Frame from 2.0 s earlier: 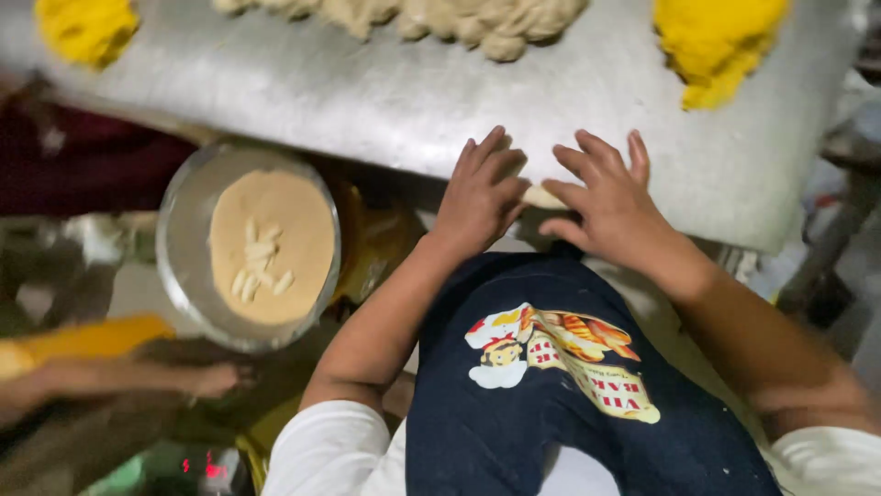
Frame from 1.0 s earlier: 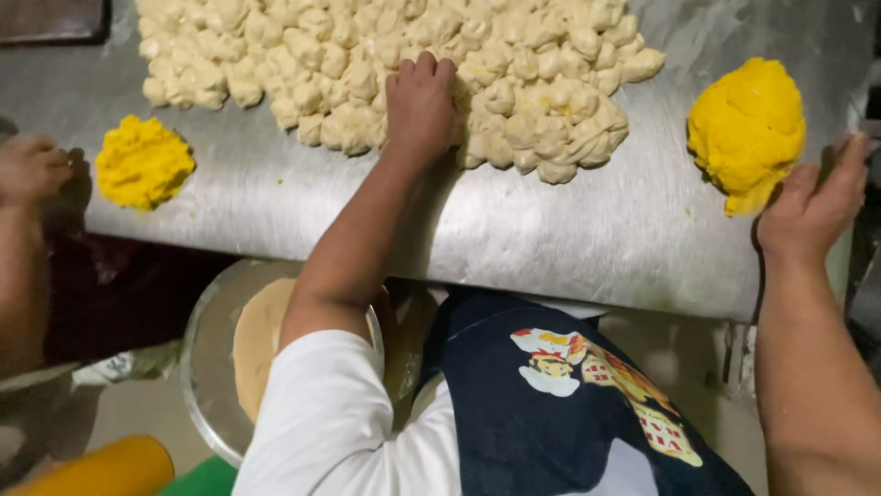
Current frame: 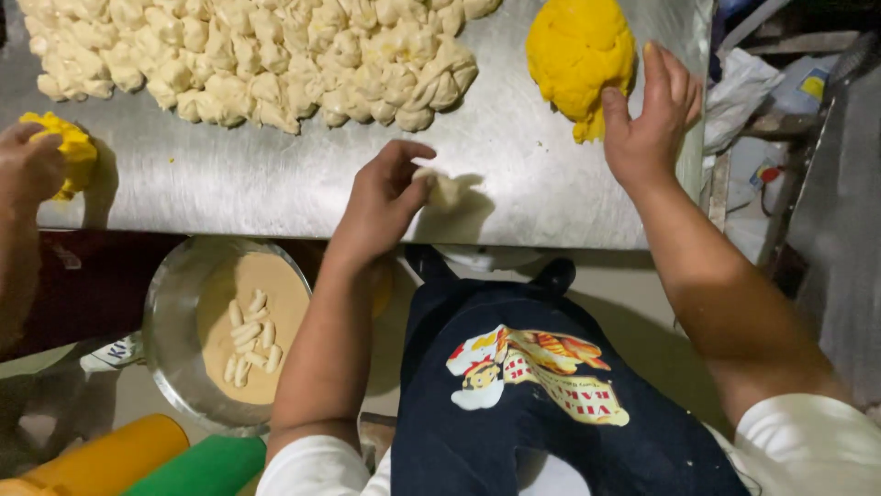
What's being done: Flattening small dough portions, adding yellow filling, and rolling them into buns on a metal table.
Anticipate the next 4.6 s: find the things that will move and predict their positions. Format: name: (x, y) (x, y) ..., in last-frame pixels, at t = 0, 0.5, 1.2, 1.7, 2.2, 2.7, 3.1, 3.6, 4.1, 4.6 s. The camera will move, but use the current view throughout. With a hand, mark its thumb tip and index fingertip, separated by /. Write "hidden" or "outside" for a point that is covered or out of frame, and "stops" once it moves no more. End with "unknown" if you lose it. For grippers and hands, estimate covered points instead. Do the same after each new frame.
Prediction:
pale dough portion: (438, 187) (481, 177) (500, 178) (494, 182) (485, 180) (470, 183) (476, 166) (474, 202) (478, 214) (203, 337)
left hand: (427, 180)/(434, 164) (500, 256)/(495, 202) (491, 181)/(492, 153) (470, 215)/(469, 178) (481, 241)/(474, 204) (503, 265)/(501, 217) (497, 272)/(501, 207) (456, 218)/(460, 179) (463, 231)/(457, 192) (229, 327)/(204, 343)
right hand: (611, 89)/(651, 48) (572, 123)/(580, 119) (504, 188)/(508, 167) (499, 212)/(514, 163) (485, 228)/(499, 181) (463, 184)/(484, 162) (429, 115)/(469, 85) (462, 240)/(472, 208) (476, 244)/(487, 193) outside

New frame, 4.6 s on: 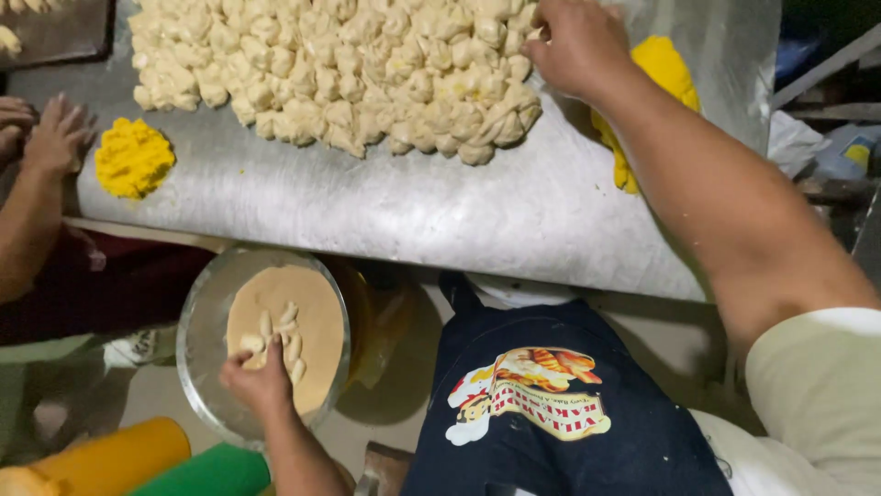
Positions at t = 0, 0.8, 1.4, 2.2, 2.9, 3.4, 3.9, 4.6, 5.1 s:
pale dough portion: (534, 34) (487, 175) (546, 226) (547, 215) (548, 212) (535, 200) (536, 201) (419, 272) hidden
left hand: (277, 338)/(251, 351) (478, 182)/(478, 158) (574, 295)/(561, 240) (551, 214)/(546, 203) (542, 262)/(547, 217) (540, 312)/(554, 254) (524, 305)/(545, 251) (412, 280)/(411, 262) (407, 184)/(391, 160)
right hand: (522, 45)/(538, 31) (503, 174)/(504, 157) (673, 165)/(684, 163) (554, 233)/(560, 205) (553, 244)/(557, 225) (524, 211)/(551, 173) unknown

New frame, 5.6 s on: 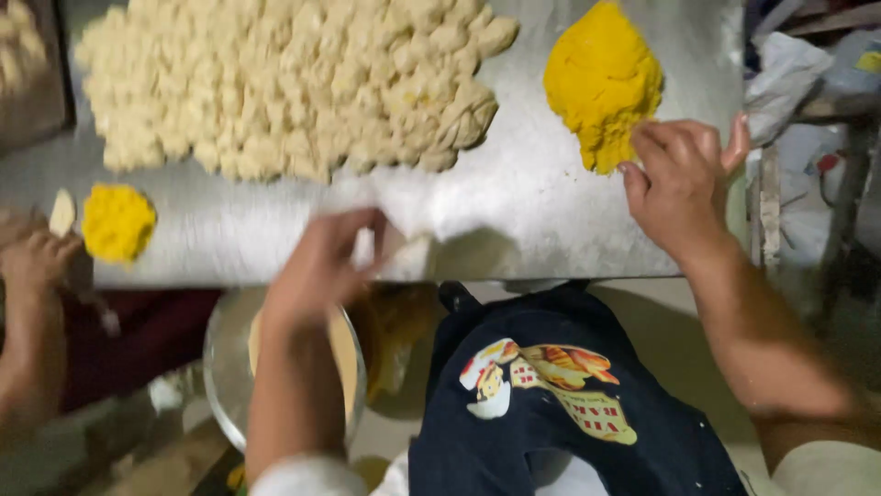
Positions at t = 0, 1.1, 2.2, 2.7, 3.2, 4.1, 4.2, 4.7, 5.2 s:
pale dough portion: (402, 254) (516, 213) (513, 223) (508, 225) (503, 227) (461, 289) (375, 317) hidden hidden
left hand: (393, 228)/(382, 236) (503, 217)/(499, 203) (513, 266)/(501, 234) (532, 306)/(539, 256) (501, 310)/(500, 273) (445, 303)/(440, 297) (378, 336)/(359, 326) (382, 221)/(358, 195) (381, 270)/(405, 279)
right hand: (623, 164)/(629, 136) (502, 245)/(528, 237) (520, 243)/(531, 224) (480, 226)/(511, 200) (477, 154)/(495, 94) (560, 228)/(574, 178) (604, 189)/(629, 133) (645, 114)/(642, 74) (659, 130)/(683, 91)

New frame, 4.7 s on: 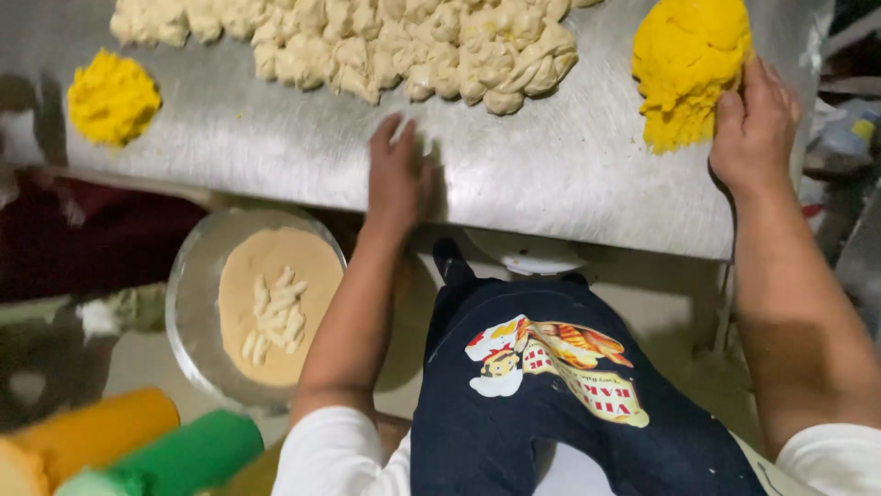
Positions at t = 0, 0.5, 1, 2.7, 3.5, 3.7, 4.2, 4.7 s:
pale dough portion: hidden (435, 226) (597, 189) (576, 201) (572, 191) (561, 217) (457, 230) hidden
left hand: (430, 155)/(412, 122) (427, 203)/(451, 217) (624, 269)/(608, 208) (534, 288)/(552, 226) (558, 257)/(567, 211) (522, 233)/(530, 187) (441, 243)/(442, 223) (436, 177)/(417, 158)
right hand: (731, 94)/(735, 55) (731, 118)/(763, 84) (701, 130)/(727, 133) (573, 248)/(584, 241) (546, 112)/(581, 53) (529, 290)/(543, 230) (562, 262)/(583, 209) (685, 131)/(739, 66)

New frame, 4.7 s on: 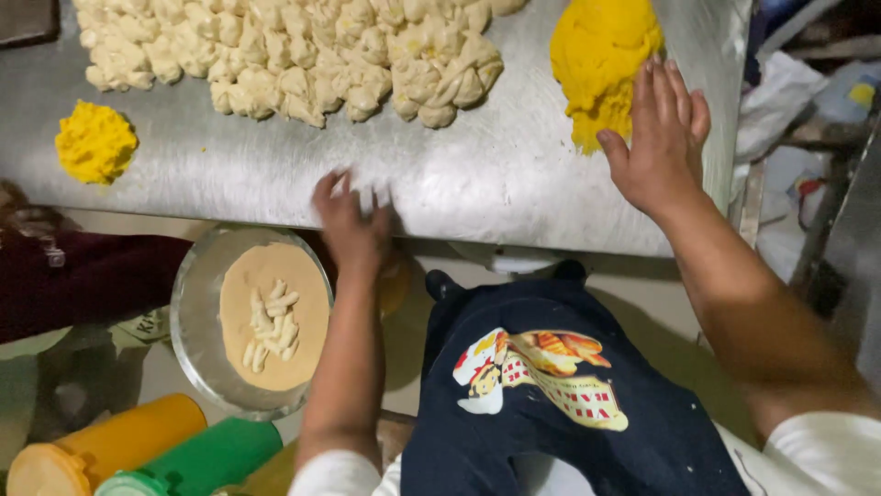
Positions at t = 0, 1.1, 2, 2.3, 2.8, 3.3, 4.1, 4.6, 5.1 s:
pale dough portion: hidden (455, 158) (521, 175) (516, 178) (507, 187) (497, 190) (482, 194) (503, 235) (256, 349)
left hand: (379, 195)/(357, 179) (454, 240)/(461, 197) (516, 180)/(518, 153) (492, 223)/(511, 205) (514, 200)/(505, 172) (515, 279)/(525, 228) (457, 244)/(458, 209) (487, 246)/(497, 211) (276, 338)/(252, 354)
right hand: (604, 134)/(645, 67) (571, 141)/(581, 104) (534, 187)/(537, 141) (518, 228)/(520, 194) (505, 191)/(526, 143) (476, 180)/(510, 161) (483, 243)/(503, 184) (510, 280)/(498, 246) (641, 113)/(666, 54)

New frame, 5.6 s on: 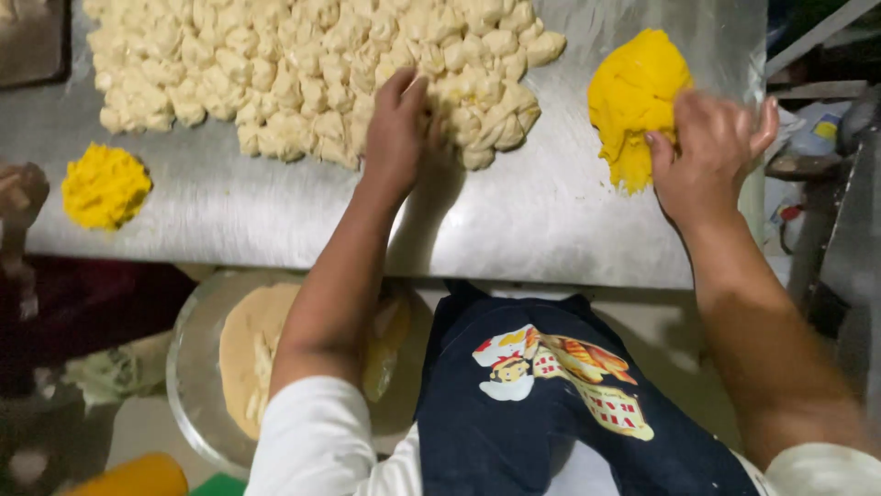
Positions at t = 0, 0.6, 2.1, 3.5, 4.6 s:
pale dough portion: hidden (484, 156) (551, 215) (538, 230) (529, 246)
left hand: (418, 83)/(415, 72) (478, 133)/(497, 139) (537, 229)/(547, 193) (558, 337)/(571, 275) (515, 264)/(519, 224)
right hand: (653, 136)/(677, 105) (653, 166)/(665, 162) (558, 233)/(578, 220) (532, 231)/(556, 180) (526, 296)/(536, 250)

